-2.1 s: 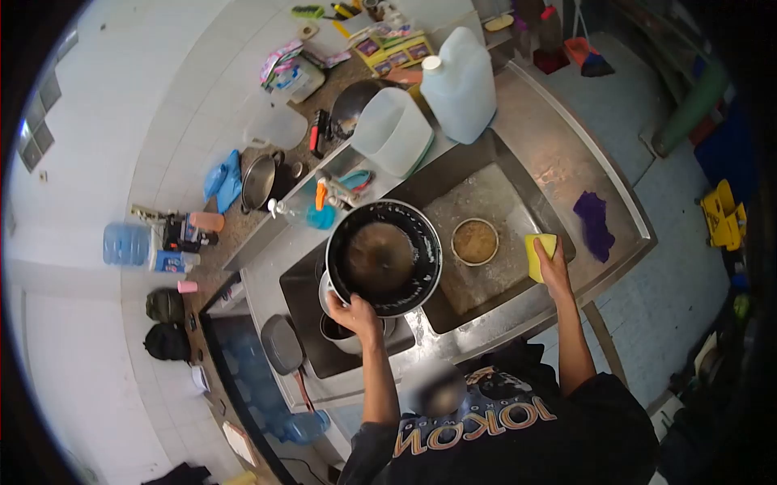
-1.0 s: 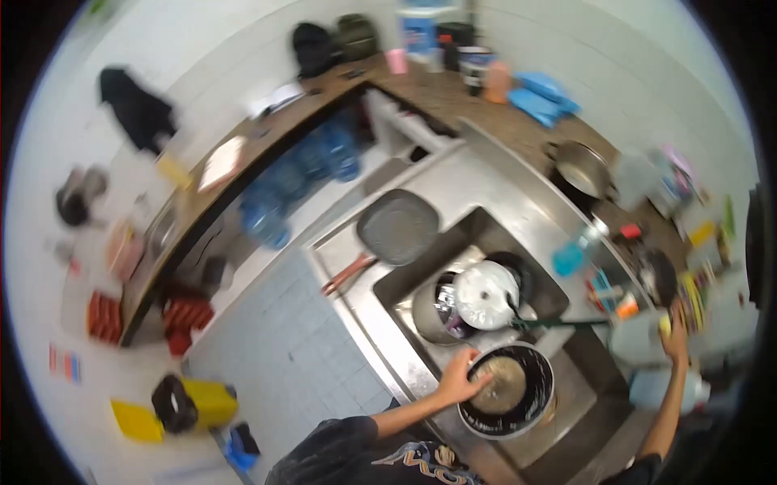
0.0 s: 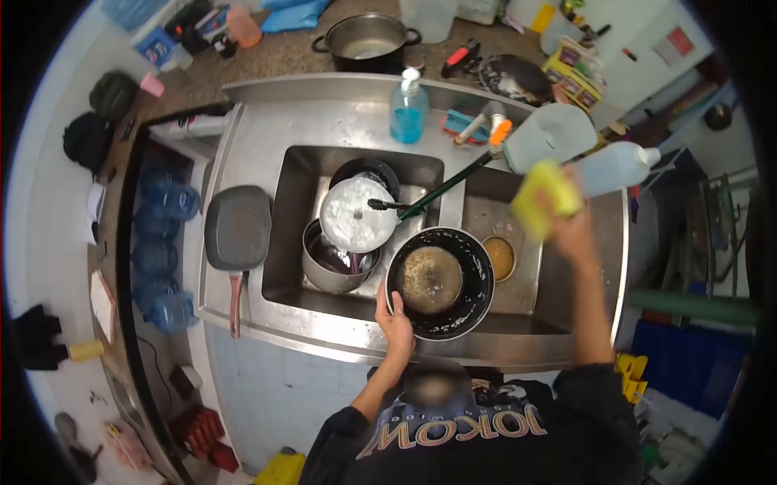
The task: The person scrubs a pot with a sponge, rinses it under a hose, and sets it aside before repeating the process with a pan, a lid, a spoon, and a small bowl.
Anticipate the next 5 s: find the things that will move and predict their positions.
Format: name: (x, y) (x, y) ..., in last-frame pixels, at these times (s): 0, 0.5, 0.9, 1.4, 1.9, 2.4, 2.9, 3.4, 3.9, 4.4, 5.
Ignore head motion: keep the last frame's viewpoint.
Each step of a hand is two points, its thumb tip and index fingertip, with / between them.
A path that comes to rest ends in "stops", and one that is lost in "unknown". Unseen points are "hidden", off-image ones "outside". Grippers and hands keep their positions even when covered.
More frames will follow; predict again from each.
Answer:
silver pot with black interior: (439, 283) (432, 260) (470, 255) (506, 243) (514, 246) (516, 252) (511, 247) (491, 244) (512, 243) (502, 239) (507, 239)
yellow sponge with dark scouring side: (544, 200) (422, 306) hidden hidden hidden hidden hidden hidden hidden hidden hidden
left hand: (398, 292)/(391, 278) (424, 293)/(431, 275) (470, 297)/(471, 273) (505, 258)/(515, 217) (514, 265)/(512, 224) (517, 271)/(511, 230) (508, 278)/(507, 237) (482, 299)/(481, 271) (508, 273)/(510, 225) (495, 275)/(498, 228) (493, 275)/(510, 232)
right hand: (539, 193)/(549, 177) (418, 309)/(412, 297) (442, 265)/(438, 253) (456, 285)/(443, 281) (433, 271)/(431, 266) (433, 237)/(429, 220) (423, 285)/(413, 280) (440, 244)/(438, 236) (427, 250)/(417, 235) (425, 229)/(425, 226) (415, 266)/(411, 256)

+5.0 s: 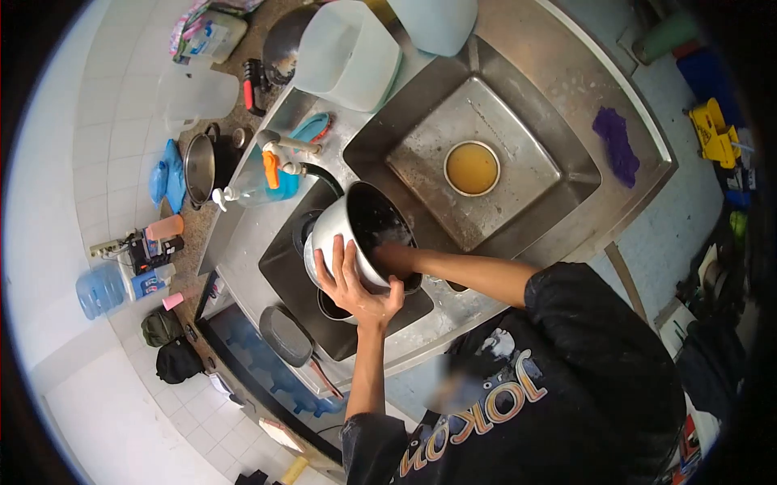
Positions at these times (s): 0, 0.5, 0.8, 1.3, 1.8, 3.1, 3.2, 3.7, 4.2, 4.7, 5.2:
silver pot with black interior: (363, 240) (392, 276) (404, 272) (411, 269) (406, 275) (408, 279) (405, 279) (373, 282) (360, 260) (370, 263) (356, 249)
yellow sponge with dark scouring side: hidden (403, 239) (420, 243) hidden hidden (503, 226) (502, 225) (474, 186) (476, 150) (477, 112) (477, 112)
yellow sponge with dark scouring side: hidden (348, 66) (348, 66) (348, 66) (348, 66) (348, 66) (348, 66) (348, 66) (348, 66) (348, 66) (355, 80)
left hand: (388, 276)/(350, 241) (370, 315)/(342, 295) (389, 307)/(364, 290) (392, 303)/(369, 287) (392, 306)/(369, 289) (393, 304)/(371, 287) (393, 303)/(369, 288) (412, 318)/(398, 303) (389, 307)/(371, 297) (395, 265)/(342, 254) (363, 258)/(352, 236)
right hand: (378, 276)/(370, 271) (403, 256)/(398, 245) (408, 290)/(409, 284) (432, 273)/(433, 270) (413, 236)/(416, 232) (445, 285)/(444, 277) (448, 284)/(447, 275) (406, 224)/(407, 222) (376, 99)/(386, 99) (378, 219)/(350, 225) (365, 86)/(367, 75)

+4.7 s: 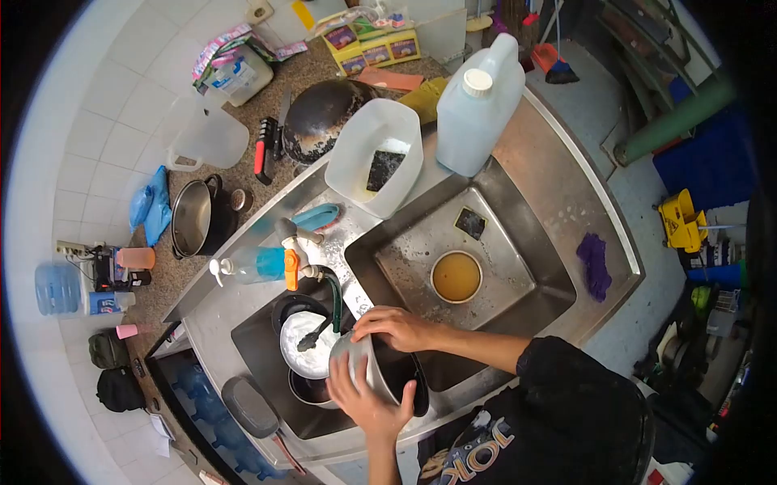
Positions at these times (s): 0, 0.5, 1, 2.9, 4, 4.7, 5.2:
silver pot with black interior: (379, 375) (366, 361) (355, 380) (409, 364) (389, 386) (393, 378) (396, 384)
yellow sponge with dark scouring side: (385, 170) (377, 182) (348, 161) hidden (357, 397) (375, 342) (384, 346)
left hand: (409, 383)/(358, 368) (374, 371)/(363, 348) (380, 377)/(363, 354) (405, 390)/(383, 366) (362, 424)/(338, 402) (371, 404)/(354, 388) (373, 407)/(356, 394)
right hand: (383, 331)/(358, 335) (386, 192)/(388, 179) (368, 165)/(368, 162) (371, 393)/(357, 380) (365, 398)/(353, 386) (385, 350)/(373, 339) (377, 342)/(379, 335)

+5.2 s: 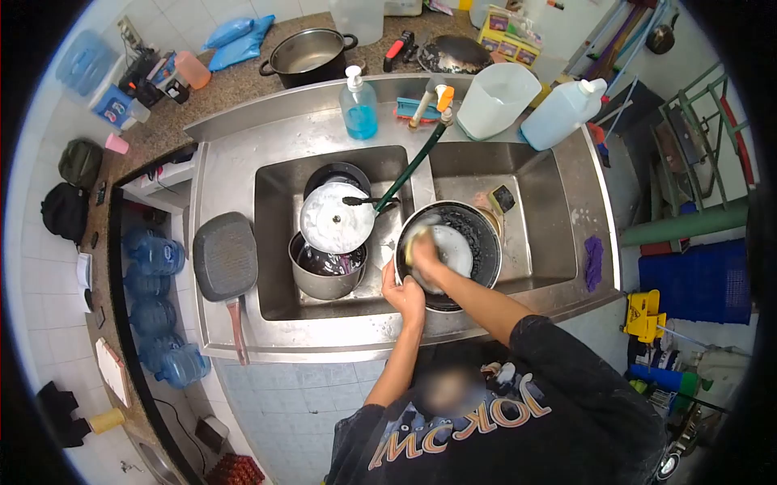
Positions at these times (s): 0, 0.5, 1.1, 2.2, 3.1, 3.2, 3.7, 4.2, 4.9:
silver pot with black interior: (448, 255) (451, 254) (445, 252) (456, 261) (462, 250) (463, 250) (481, 251) (484, 254) (476, 251)
yellow sponge with dark scouring side: (414, 245) hidden hidden hidden (456, 213) (474, 217) (436, 258) (468, 226) (484, 221)
left hand: (408, 278)/(399, 256) (414, 273)/(403, 252) (402, 260)/(397, 252) (413, 262)/(408, 246) (420, 255)/(413, 245) (423, 261)/(413, 243) (444, 272)/(439, 242) (450, 279)/(438, 246) (437, 279)/(425, 253)
right hand: (413, 236)/(414, 233) (469, 290)/(468, 283) (417, 287)/(419, 284) (467, 232)/(465, 224) (468, 210)/(465, 208) (482, 217)/(479, 213) (435, 248)/(432, 243) (463, 221)/(464, 220) (484, 219)/(490, 218)

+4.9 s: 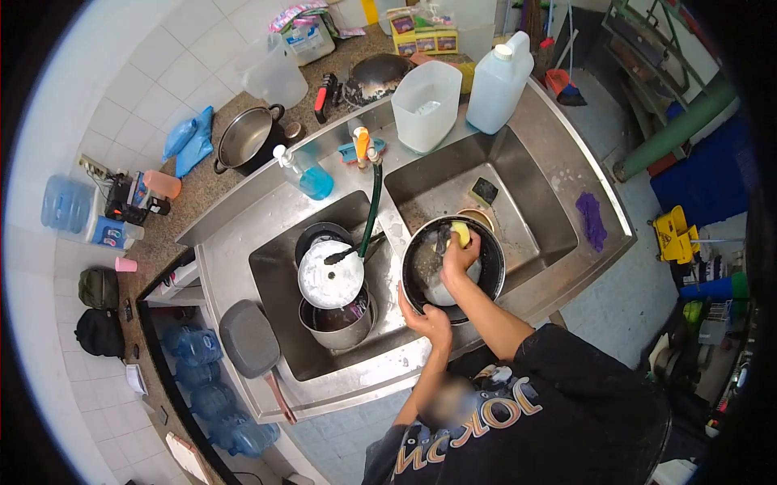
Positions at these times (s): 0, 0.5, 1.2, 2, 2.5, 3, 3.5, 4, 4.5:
silver pot with black interior: (453, 268) (456, 269) (455, 269) (461, 270) (463, 274) (454, 273) (452, 272) (452, 273) (441, 281)
yellow sponge with dark scouring side: (456, 233) (449, 234) (452, 233) (456, 236) (460, 242) (424, 255) (443, 238) (435, 242) (436, 322)
left hand: (424, 308)/(404, 288) (428, 307)/(409, 285) (429, 306)/(414, 284) (432, 306)/(416, 285) (433, 307)/(417, 285) (422, 305)/(410, 285) (422, 309)/(412, 289) (416, 305)/(411, 286) (399, 295)/(389, 284)
right hand: (455, 231)/(461, 228) (444, 235)/(447, 229) (449, 231)/(452, 229) (452, 232)/(455, 231) (457, 237)/(462, 237) (418, 257)/(420, 252) (437, 236)/(442, 235) (426, 242)/(432, 240) (439, 325)/(441, 321)

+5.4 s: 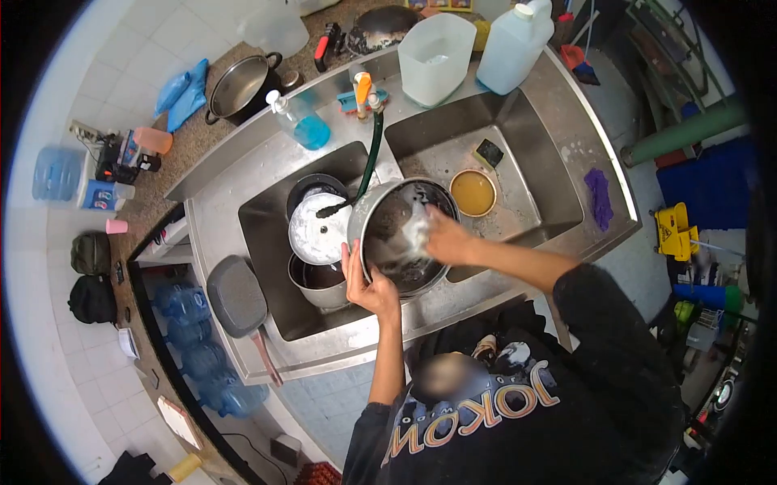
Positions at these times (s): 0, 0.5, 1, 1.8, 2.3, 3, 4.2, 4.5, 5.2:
silver pot with black interior: (403, 236) (400, 239) (397, 241) (432, 230) (433, 238) (438, 238) (343, 244) (376, 204) (393, 198)
yellow sponge with dark scouring side: (421, 282) (415, 279) (409, 261) (399, 233) (398, 237) (407, 231) (358, 225) (370, 224) (397, 224)
left hand: (368, 265)/(358, 242) (367, 266)/(357, 239) (372, 258)/(364, 228) (397, 255)/(388, 256) (394, 261)/(383, 252) (397, 259)/(388, 250) (331, 276)/(321, 259) (370, 239)/(364, 216) (354, 223)/(336, 207)
right hand: (434, 253)/(429, 245) (405, 284)/(403, 282) (423, 210)/(415, 203) (394, 236)/(395, 236) (390, 240)/(392, 234) (397, 227)/(398, 224) (374, 236)/(361, 230) (381, 266)/(369, 251) (420, 240)/(411, 233)

